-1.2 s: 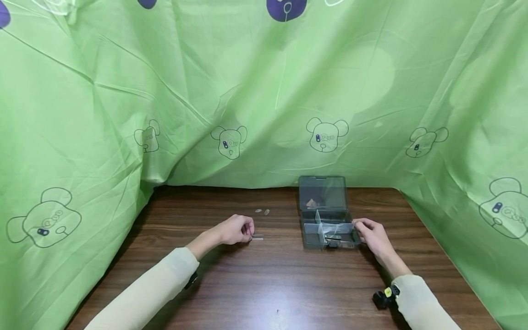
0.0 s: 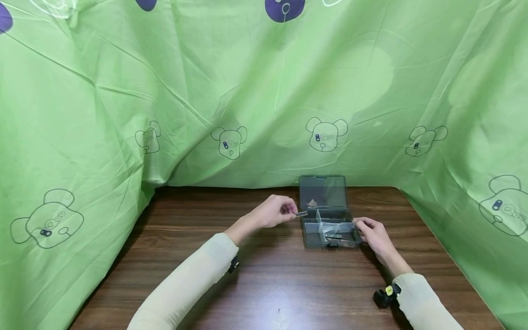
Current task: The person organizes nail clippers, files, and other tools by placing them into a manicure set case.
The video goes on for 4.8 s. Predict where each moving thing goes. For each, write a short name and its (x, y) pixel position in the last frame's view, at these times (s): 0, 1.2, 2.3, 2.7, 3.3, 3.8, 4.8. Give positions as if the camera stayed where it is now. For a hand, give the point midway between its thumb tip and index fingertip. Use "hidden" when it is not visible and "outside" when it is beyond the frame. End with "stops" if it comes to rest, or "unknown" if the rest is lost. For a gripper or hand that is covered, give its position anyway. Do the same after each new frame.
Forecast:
slim metal manicure tool: (301, 214) (336, 209) (338, 219) (333, 220) stops
small translucent artificial nail: (268, 211) (268, 211) (268, 211) (268, 211) (267, 211) (267, 211) (282, 213)
left hand: (295, 218) (330, 211) (338, 214) (323, 210) (277, 206) (265, 209) (281, 214)

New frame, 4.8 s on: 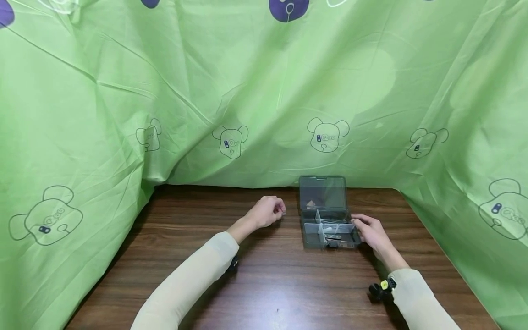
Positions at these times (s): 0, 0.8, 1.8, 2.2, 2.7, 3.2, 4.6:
small translucent artificial nail: (282, 213) (312, 228) (309, 236) (309, 236) (309, 236) (309, 236) hidden
small translucent artificial nail: (259, 210) (259, 210) (259, 210) (259, 210) (258, 212) hidden (316, 230)
left hand: (281, 214) (310, 229) (262, 212) (256, 213) (258, 214) (258, 216) (316, 233)

